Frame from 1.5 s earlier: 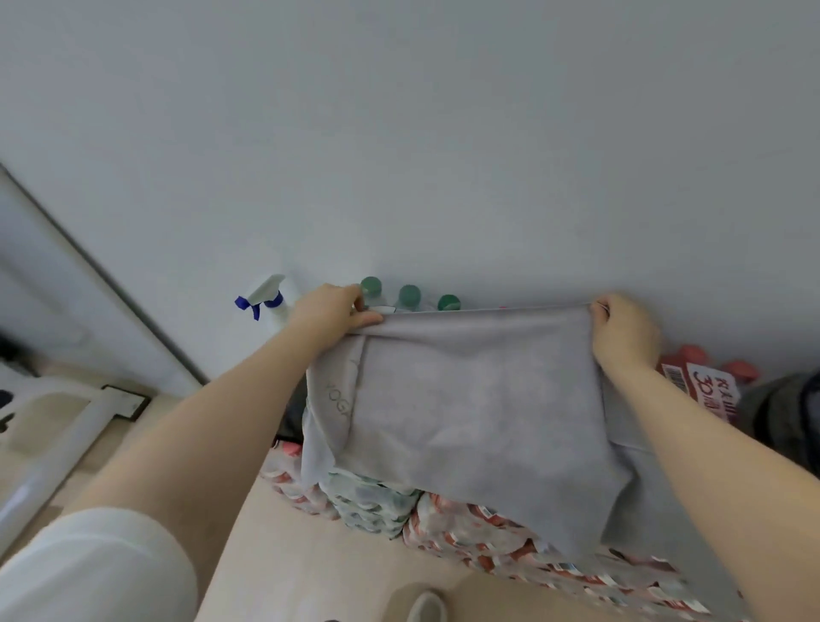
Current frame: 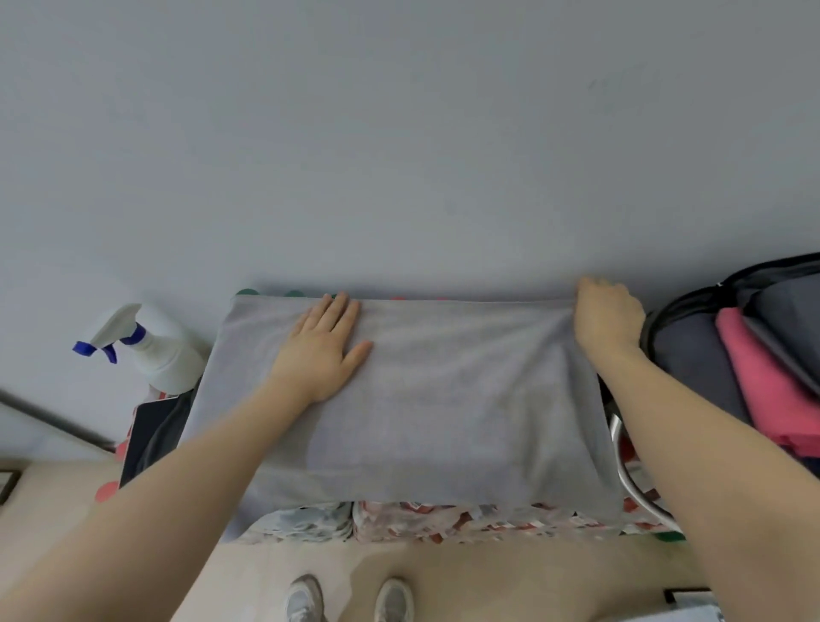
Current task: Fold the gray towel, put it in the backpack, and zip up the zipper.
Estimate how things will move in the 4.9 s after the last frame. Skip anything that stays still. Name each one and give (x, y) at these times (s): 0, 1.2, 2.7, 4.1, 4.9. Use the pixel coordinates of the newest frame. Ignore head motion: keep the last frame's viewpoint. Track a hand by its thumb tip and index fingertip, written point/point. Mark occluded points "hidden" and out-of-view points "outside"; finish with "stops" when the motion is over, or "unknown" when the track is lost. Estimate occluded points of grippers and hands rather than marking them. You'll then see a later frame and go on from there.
gray towel: (416, 398) (410, 400) (272, 415) (192, 424) (212, 511)
left hand: (372, 342)/(356, 298) (377, 364)/(359, 313) (230, 329)/(243, 337) (172, 296)/(199, 299) (126, 410)/(115, 432)
right hand: (592, 297)/(591, 294) (552, 307)/(551, 301) (245, 317)/(241, 315) (179, 294)/(188, 298) (309, 464)/(331, 479)

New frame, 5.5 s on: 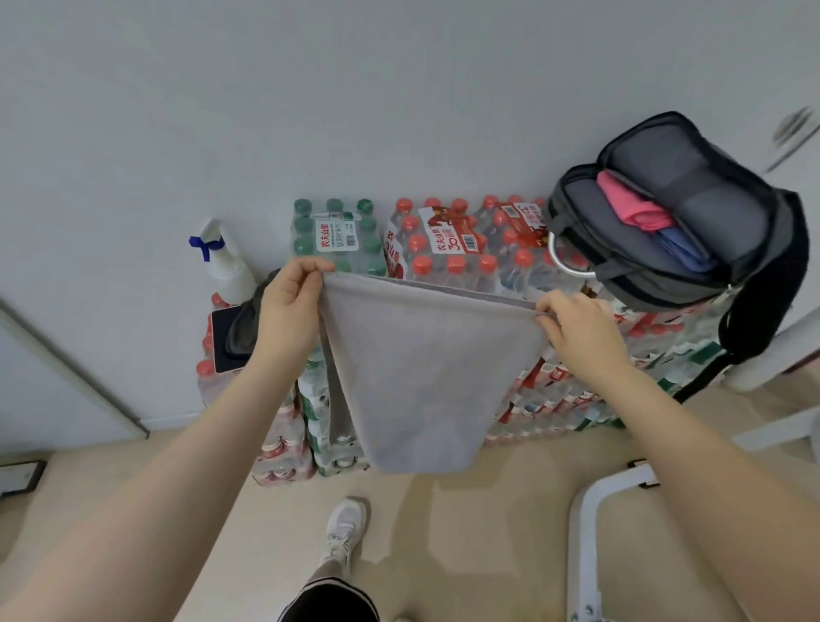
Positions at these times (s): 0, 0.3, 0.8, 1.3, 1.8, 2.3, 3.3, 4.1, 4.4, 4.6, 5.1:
gray towel: (425, 365) (428, 330) (400, 258) (396, 261) (400, 234) (401, 243) (400, 231) (397, 248) (397, 247) (402, 253) (403, 253)
left hand: (315, 274)/(334, 269) (320, 268)/(334, 266) (306, 191)/(323, 186) (307, 189)/(311, 185) (338, 258)/(344, 260) (342, 283)/(370, 281) (360, 261)/(361, 265) (315, 293)/(316, 305) (323, 293)/(328, 307) (333, 305)/(329, 316) (332, 309)/(331, 315)
right hand: (536, 309)/(535, 310) (537, 285)/(538, 287) (483, 196)/(485, 197) (461, 194)/(462, 187) (371, 310)/(363, 278) (378, 299)/(371, 284) (392, 269)/(386, 267) (471, 280)/(482, 278) (460, 287)/(460, 290) (478, 292)/(474, 291) (476, 308)/(487, 291)

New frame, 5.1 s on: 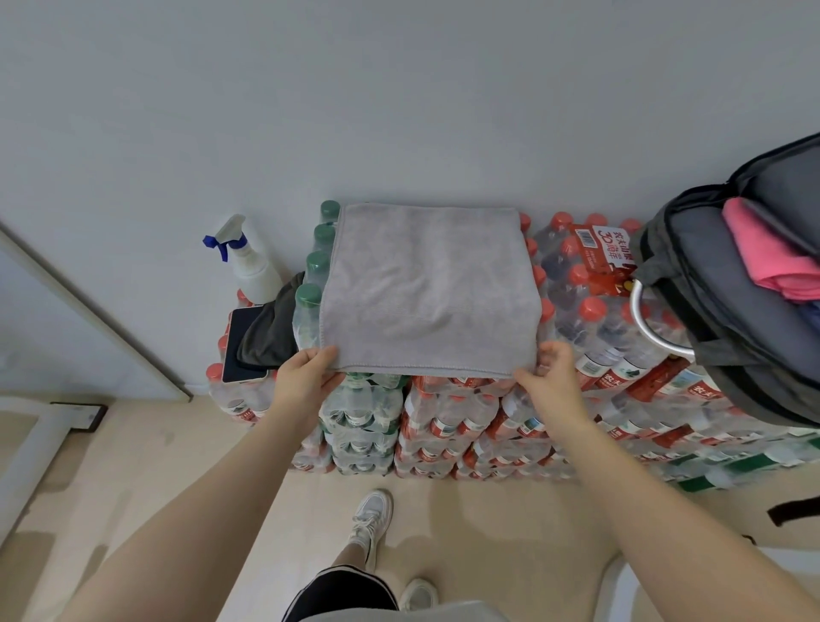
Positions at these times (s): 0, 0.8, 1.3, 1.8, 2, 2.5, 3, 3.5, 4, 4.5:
gray towel: (430, 289) (432, 301) (443, 305) (441, 271) (435, 257) (434, 265) (428, 254) (427, 258) (441, 263) (469, 250)
left hand: (335, 348)/(330, 358) (327, 367)/(319, 356) (341, 372)/(345, 342) (357, 258)/(357, 261) (351, 211)/(358, 218) (347, 209)/(344, 218) (378, 216)/(385, 198) (410, 232)/(384, 204) (449, 251)/(439, 211) (494, 259)/(498, 223)
right hand: (515, 369)/(533, 348) (530, 381)/(524, 368) (564, 366)/(552, 352) (547, 266)/(543, 260) (524, 225)/(522, 217) (512, 218)/(516, 232) (472, 195)/(486, 188) (463, 232)/(478, 213) (517, 241)/(533, 254) (541, 233)/(548, 240)

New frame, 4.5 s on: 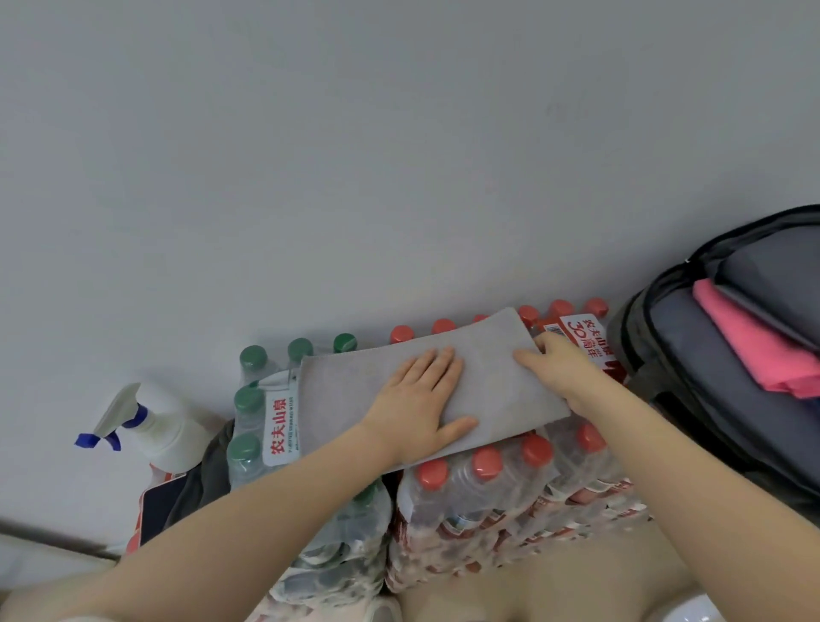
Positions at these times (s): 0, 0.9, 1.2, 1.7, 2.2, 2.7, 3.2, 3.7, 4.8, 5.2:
gray towel: (436, 391) (454, 391) (453, 396) (422, 378) (478, 386) (461, 380) (466, 386) (508, 394) (799, 410) outside
gray backpack: (741, 346) (741, 346) (741, 346) (741, 346) (741, 346) (741, 346) (741, 346) (741, 346) (819, 367) outside
left hand: (473, 417)/(462, 349) (422, 365)/(397, 333) (418, 375)/(400, 384) (393, 332)/(368, 298) (482, 333)/(474, 324) (493, 417)/(457, 318) (465, 417)/(469, 331) (493, 434)/(533, 343) (797, 371)/(784, 344) outside/(780, 312)
right hand: (513, 350)/(524, 362) (478, 361)/(482, 352) (471, 363)/(478, 336) (415, 349)/(432, 324) (500, 354)/(478, 353) (459, 359)/(464, 315) (471, 351)/(502, 318) (523, 354)/(522, 337) outside outside

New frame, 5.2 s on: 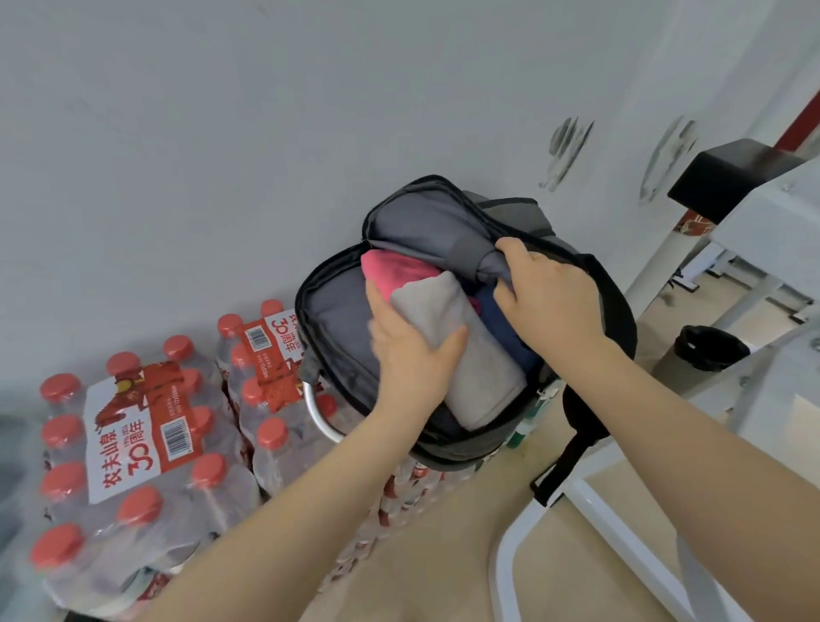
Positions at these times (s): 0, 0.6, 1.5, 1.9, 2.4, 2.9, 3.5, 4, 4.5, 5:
gray towel: (459, 349) (458, 328) (456, 383) (456, 383) hidden hidden hidden hidden hidden hidden
gray backpack: (468, 308) (469, 306) (460, 304) (459, 311) (432, 312) (394, 314) (400, 310) (410, 310) (414, 297) (441, 303)
left hand: (460, 319)/(371, 277) (482, 368)/(475, 310) (494, 364)/(505, 303) (470, 359)/(487, 328) (404, 360)/(464, 355) (281, 390)/(315, 378) (333, 365)/(332, 375) (278, 266)/(270, 279) (313, 274)/(305, 289) (304, 273)/(298, 286)
right hand: (509, 278)/(509, 250) (507, 285)/(506, 251) (476, 358)/(479, 335) (522, 430)/(525, 425) (466, 473)/(471, 507) (305, 414)/(321, 412) (328, 350)/(297, 303) (293, 316)/(295, 297) (283, 269)/(302, 270) (345, 231)/(362, 235)

